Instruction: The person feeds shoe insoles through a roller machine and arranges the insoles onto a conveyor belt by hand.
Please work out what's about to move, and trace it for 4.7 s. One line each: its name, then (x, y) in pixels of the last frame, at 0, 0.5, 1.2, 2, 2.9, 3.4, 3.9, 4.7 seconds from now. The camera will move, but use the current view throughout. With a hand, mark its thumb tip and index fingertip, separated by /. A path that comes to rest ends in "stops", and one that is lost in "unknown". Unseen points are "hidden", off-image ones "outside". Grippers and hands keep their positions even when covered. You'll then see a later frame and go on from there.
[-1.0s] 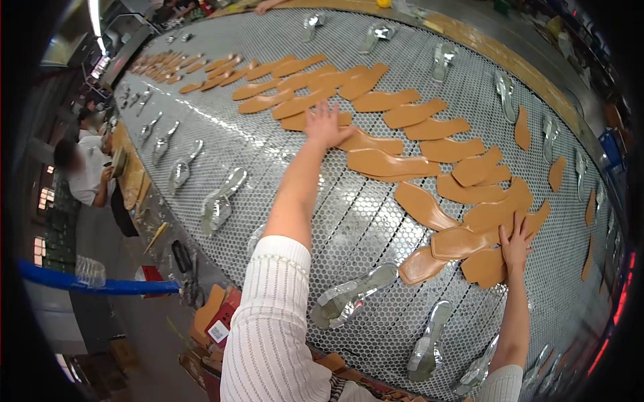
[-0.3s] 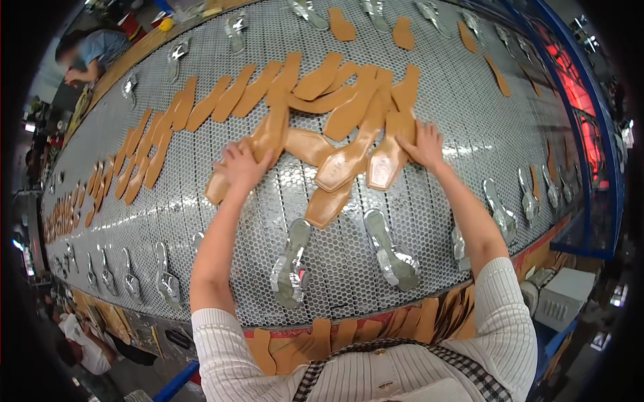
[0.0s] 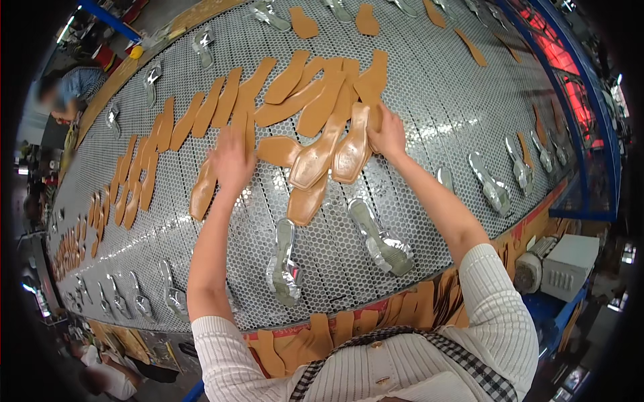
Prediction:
glossy tan insole: (318, 154) (311, 155) (327, 166) (237, 149) (174, 125) (202, 101) (152, 172) (152, 172)
glossy tan insole: (308, 195) (302, 204) (330, 200) (247, 183) (202, 162) (229, 123) (210, 165) (210, 165)
tan insole: (282, 152) (267, 185) (304, 202) (219, 188) (165, 179) (192, 143) (155, 196) (155, 196)
glossy tan insole: (352, 144) (347, 146) (412, 120) (335, 82) (320, 87) (284, 86) (233, 116) (256, 126)
tan insole: (373, 113) (387, 126) (390, 141) (346, 102) (328, 111) (305, 108) (258, 131) (282, 140)
tan insole: (240, 133) (232, 147) (232, 147) hidden hidden hidden hidden hidden
left hand: (262, 156)/(241, 129) (315, 191)/(296, 150) (325, 182)/(315, 165) (239, 170)/(234, 157) (191, 143)/(192, 128) (226, 105)/(207, 97) (164, 137)/(143, 130) (158, 187)/(138, 167)
right hand: (369, 127)/(381, 105) (386, 126)/(383, 125) (400, 139)/(416, 125) (331, 89)/(351, 71) (321, 94)/(344, 82) (285, 93)/(296, 72) (237, 122)/(241, 99) (265, 132)/(266, 107)

